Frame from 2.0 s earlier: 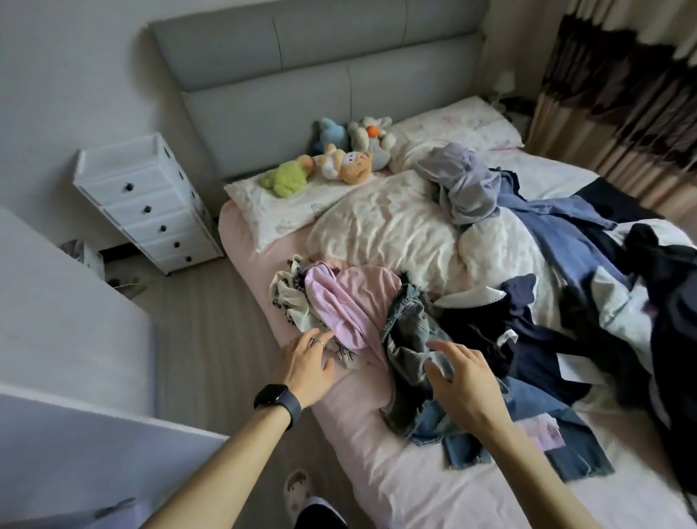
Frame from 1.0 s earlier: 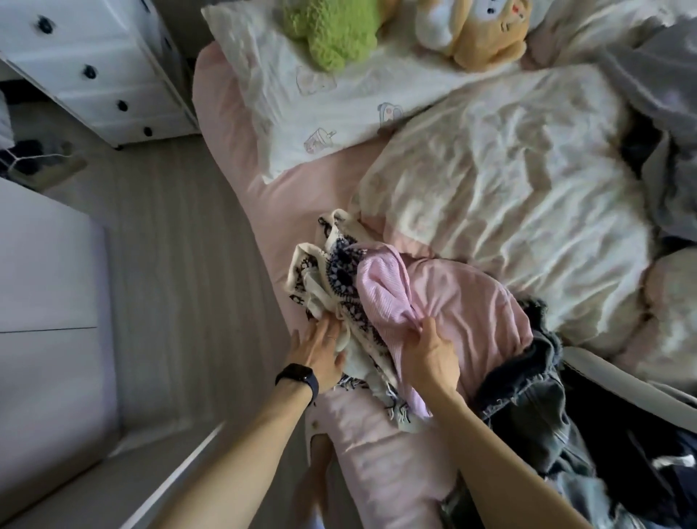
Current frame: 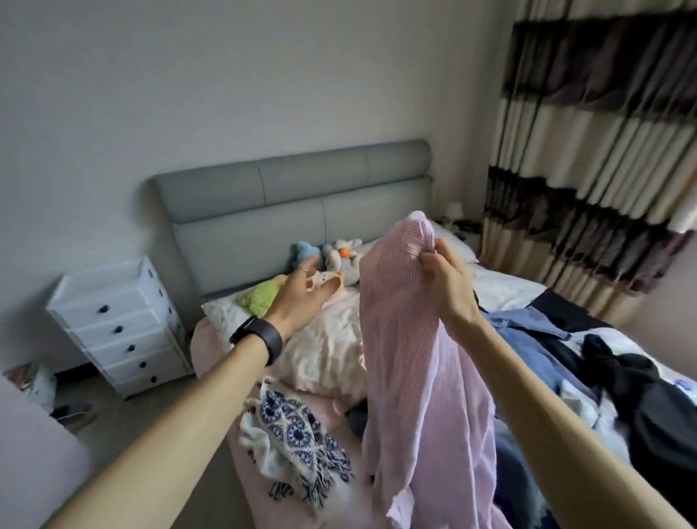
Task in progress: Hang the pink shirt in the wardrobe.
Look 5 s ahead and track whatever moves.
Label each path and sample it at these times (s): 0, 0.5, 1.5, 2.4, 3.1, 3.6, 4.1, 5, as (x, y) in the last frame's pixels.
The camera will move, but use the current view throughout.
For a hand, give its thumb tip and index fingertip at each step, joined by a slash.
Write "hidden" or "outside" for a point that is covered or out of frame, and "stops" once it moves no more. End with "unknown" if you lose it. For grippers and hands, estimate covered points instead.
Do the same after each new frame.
pink striped shirt: (419, 382) (379, 437) outside outside hidden hidden hidden hidden
left hand: (345, 281)/(323, 255) (343, 334)/(328, 326) outside/(133, 477) unknown
right hand: (423, 257)/(416, 265) (397, 302)/(390, 300) (241, 429)/(190, 427) outside outside unknown

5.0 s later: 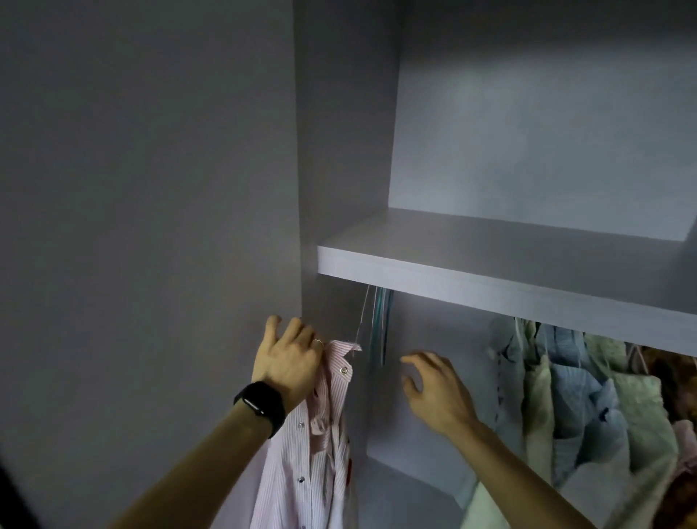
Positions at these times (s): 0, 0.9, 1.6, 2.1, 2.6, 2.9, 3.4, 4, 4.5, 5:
pink striped shirt: (310, 447) (305, 438) outside outside outside outside outside outside outside outside
blue wire hanger: hidden (400, 304) (473, 452) outside outside outside outside outside outside outside
left hand: (306, 352)/(308, 345) (297, 352)/(294, 325) (381, 433)/(379, 425) (410, 528)/(415, 511) outside outside (332, 490)/(324, 492) (389, 468)/(386, 459) (444, 528)/(444, 518) (441, 488)/(449, 473)
right hand: (405, 375)/(402, 358) (414, 320)/(408, 332) outside outside outside outside outside outside outside outside

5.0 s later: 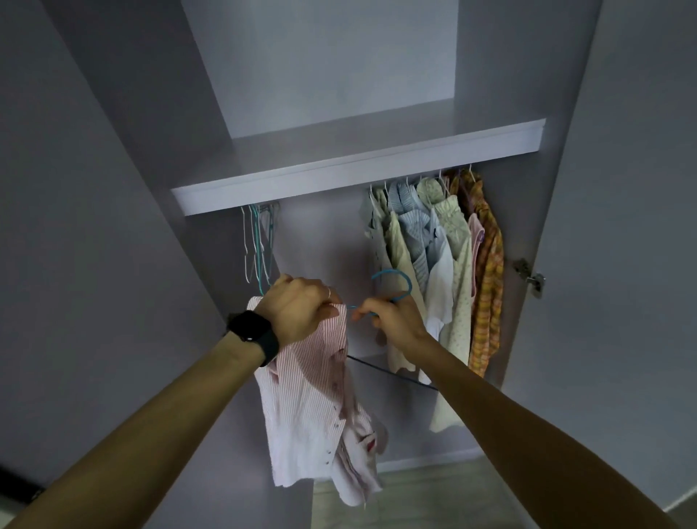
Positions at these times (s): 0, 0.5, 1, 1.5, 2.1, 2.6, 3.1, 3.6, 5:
pink striped shirt: (314, 398) (333, 379) (299, 365) (330, 361) (353, 372) (354, 359) (350, 374) (348, 379) (357, 397)
blue wire hanger: (370, 333) (389, 252) (324, 216) (315, 240) (343, 264) (329, 259) (335, 276) (342, 303) (315, 300)
left hand: (337, 305)/(341, 297) (337, 244)/(341, 229) (262, 221)/(267, 205) (258, 243)/(258, 235) (279, 273)/(291, 255) (273, 268)/(281, 253) (276, 288)/(292, 269) (289, 308)/(299, 284) (322, 263)/(318, 271)
right hand: (358, 310)/(356, 318) (391, 338)/(388, 334) (346, 327)/(348, 334) (386, 314)/(396, 290) (432, 261)/(428, 261) (432, 249)/(426, 243) (437, 261)/(425, 263) (394, 245)/(390, 244) (354, 283)/(363, 290)

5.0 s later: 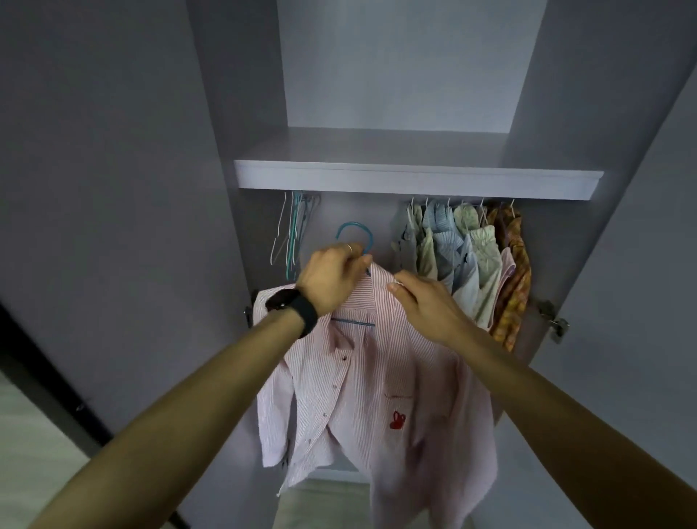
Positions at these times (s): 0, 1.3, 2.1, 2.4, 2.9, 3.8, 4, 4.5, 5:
pink striped shirt: (376, 393) (382, 388) (378, 387) (380, 386) (385, 398) (390, 410) (387, 401) (371, 355) (377, 302)
blue wire hanger: (354, 292) (381, 299) (371, 288) (378, 297) (397, 309) (385, 310) (384, 303) (368, 264) (389, 231)
left hand: (369, 259)/(362, 265) (390, 261)/(387, 256) (375, 247)/(373, 246) (379, 255)/(376, 251) (401, 274)/(402, 270) (392, 274)/(389, 277) (391, 270)/(392, 267) (335, 209)/(340, 177) (348, 185)/(342, 154)
right hand: (393, 285)/(399, 294) (429, 277)/(430, 279) (428, 312)/(432, 319) (446, 315)/(450, 333) (441, 304)/(439, 303) (413, 314)/(409, 300) (411, 305)/(412, 303) (386, 270)/(388, 271) (392, 244)/(400, 243)

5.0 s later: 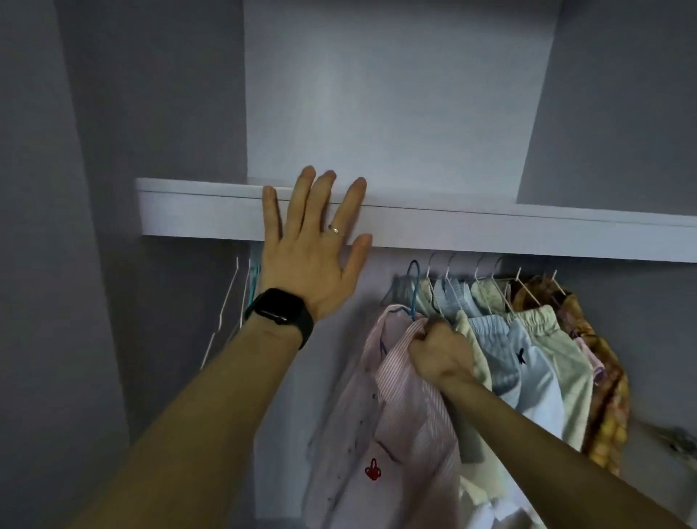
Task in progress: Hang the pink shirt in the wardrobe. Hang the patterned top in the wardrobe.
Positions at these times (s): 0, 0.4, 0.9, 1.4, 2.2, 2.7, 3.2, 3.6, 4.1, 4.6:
pink striped shirt: (387, 436) (395, 378) (395, 387) (495, 406) stops
blue wire hanger: (409, 316) (420, 268) (414, 269) hidden hidden hidden hidden hidden hidden hidden
left hand: (362, 233)/(351, 178) (361, 234)/(356, 177) (361, 232)/(353, 177) (384, 271)/(372, 189) unknown
right hand: (418, 338)/(427, 335) (417, 286)/(428, 290) (411, 318)/(420, 315) (555, 347)/(544, 349) unknown

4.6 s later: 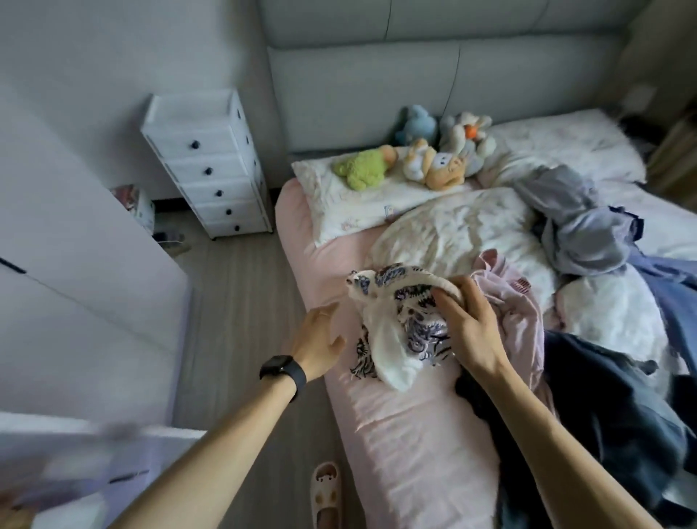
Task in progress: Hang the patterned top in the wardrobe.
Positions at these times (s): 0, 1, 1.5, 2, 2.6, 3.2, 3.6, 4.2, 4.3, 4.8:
cream and navy patterned fringed top: (401, 319) outside hidden hidden hidden hidden hidden hidden hidden hidden
left hand: (343, 335)/(336, 301) outside unknown
right hand: (435, 290)/(436, 297) outside unknown

